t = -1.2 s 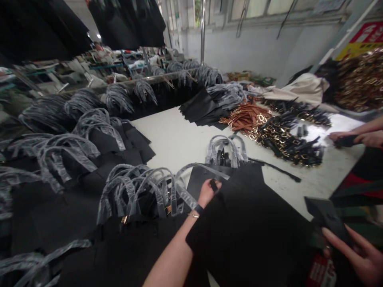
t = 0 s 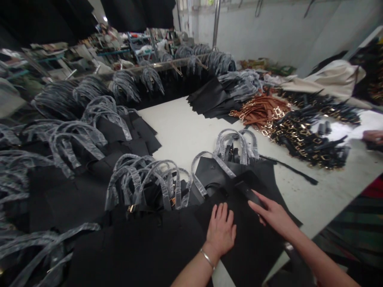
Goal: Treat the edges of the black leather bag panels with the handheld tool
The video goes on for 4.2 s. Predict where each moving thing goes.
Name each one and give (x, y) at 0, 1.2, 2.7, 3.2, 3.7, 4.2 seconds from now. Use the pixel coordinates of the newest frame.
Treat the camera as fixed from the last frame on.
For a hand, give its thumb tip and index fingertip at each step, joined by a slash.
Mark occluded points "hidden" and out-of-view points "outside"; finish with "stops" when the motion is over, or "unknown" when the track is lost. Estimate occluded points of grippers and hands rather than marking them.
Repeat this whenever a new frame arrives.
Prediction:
black handheld trimmer with hose: (254, 199) hidden (242, 242) (266, 231) (289, 221) (294, 219)
black leather bag panel with wrapped handle: (242, 231) (242, 232) (239, 232) (242, 225) (157, 243) (142, 245)
black leather bag panel with handle and gold buckle strap: (251, 177) (251, 177) (251, 177) (251, 177) (251, 177) (247, 196)
left hand: (237, 227)/(232, 211) (233, 235)/(236, 232) (207, 215)/(202, 201) (214, 211)/(216, 194) (145, 196)/(139, 187) (216, 185)/(204, 176)

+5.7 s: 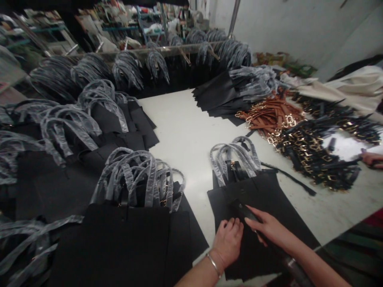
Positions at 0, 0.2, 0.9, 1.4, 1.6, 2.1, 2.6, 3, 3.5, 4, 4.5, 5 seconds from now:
black handheld trimmer with hose: (248, 217) (241, 205) (241, 214) (260, 209) (268, 208) (287, 204) (285, 192) (288, 186) (312, 220) (346, 267) (286, 223) (268, 217)
right hand: (246, 217)/(243, 205) (238, 210)/(236, 200) (236, 215)/(236, 204) unknown

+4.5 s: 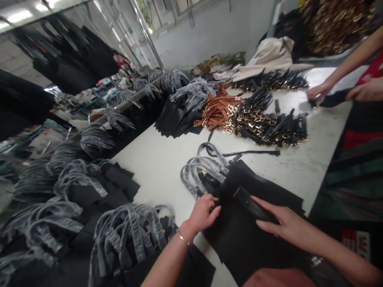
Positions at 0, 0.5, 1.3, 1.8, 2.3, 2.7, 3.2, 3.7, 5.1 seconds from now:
black handheld trimmer with hose: (254, 207) (238, 210) (235, 206) (231, 201) (234, 208) (233, 206) (239, 210) (236, 195) (233, 195)
left hand: (221, 208)/(215, 213) (222, 208)/(226, 205) (212, 204)/(221, 203) (210, 204)/(222, 206) (215, 204)/(224, 209) (211, 202)/(223, 207) (215, 208)/(222, 208) (221, 212)/(224, 211) (232, 213)/(238, 219)
right hand: (258, 220)/(250, 197) (240, 219)/(234, 202) (236, 213)/(233, 198) (229, 208)/(228, 193) (237, 218)/(234, 200) (237, 217)/(231, 199) (241, 219)/(236, 201) (238, 206)/(235, 189) (235, 207)/(232, 184)

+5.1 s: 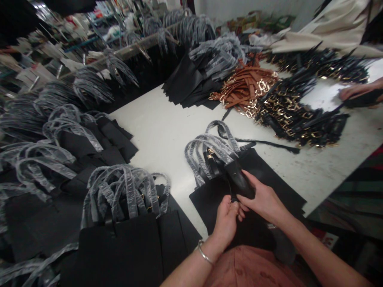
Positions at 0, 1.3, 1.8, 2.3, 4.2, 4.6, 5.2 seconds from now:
black handheld trimmer with hose: (240, 181) (247, 194) (256, 208) (250, 204) (268, 202) (264, 202) (247, 197)
black leather bag panel with handle and gold buckle strap: (245, 209) (245, 213) (245, 212) (245, 210) (244, 200) stops
left hand: (239, 199)/(241, 205) (234, 200)/(235, 200) (232, 200)/(230, 198) (231, 199)/(232, 198) (211, 169)/(213, 170) (202, 165)/(198, 167) (202, 184)/(204, 179)
right hand: (240, 193)/(242, 170) (254, 208)/(247, 185) (262, 226)/(250, 199) (252, 216)/(245, 192) (266, 214)/(268, 192) (262, 213)/(264, 191) (251, 215)/(244, 187)

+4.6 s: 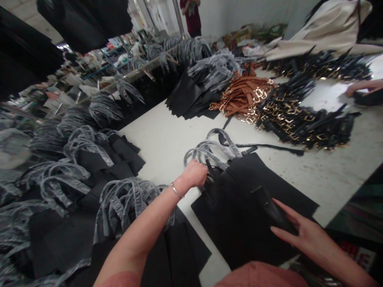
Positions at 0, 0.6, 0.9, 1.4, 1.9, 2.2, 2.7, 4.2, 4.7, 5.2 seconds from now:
black handheld trimmer with hose: (274, 212) (253, 207) (236, 207) (237, 198) (241, 214) (240, 201) hidden (237, 210) (219, 244) (220, 244)
left hand: (206, 176)/(202, 177) (205, 195)/(208, 190) (214, 199)/(216, 193) (217, 202)/(216, 195) (226, 209)/(220, 199) (224, 208)/(220, 197) (225, 210)/(224, 198) (230, 207)/(235, 208) (233, 209)/(238, 210) (236, 212)/(238, 207)
right hand: (272, 225)/(273, 200) (258, 227)/(250, 197) (240, 222)/(232, 197) (237, 211)/(236, 190) (244, 229)/(238, 204) (239, 217)/(237, 193) unknown

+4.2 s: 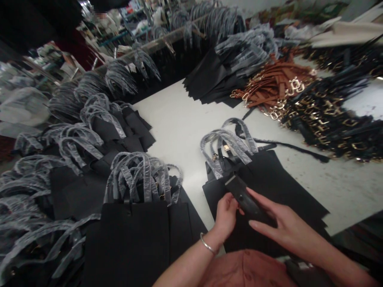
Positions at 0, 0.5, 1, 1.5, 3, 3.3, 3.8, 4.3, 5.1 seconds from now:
black handheld trimmer with hose: (247, 201) (222, 227) (223, 228) (224, 227) (221, 229) (223, 228) (221, 226) (222, 230) (219, 232)
left hand: (239, 198)/(242, 200) (243, 200)/(246, 202) (245, 203)/(246, 199) (243, 202)/(247, 203) (242, 201)/(248, 206) (244, 202)/(245, 201) (244, 202)/(247, 202) (245, 205)/(250, 205) (241, 203)/(247, 210)
right hand: (251, 221)/(245, 190) (242, 206)/(238, 204) (247, 197)/(244, 200) (252, 184)/(255, 191) (245, 199)/(243, 201) (247, 203)/(244, 206) (247, 199)/(244, 199) (246, 198)/(237, 191) (247, 199)/(239, 202)

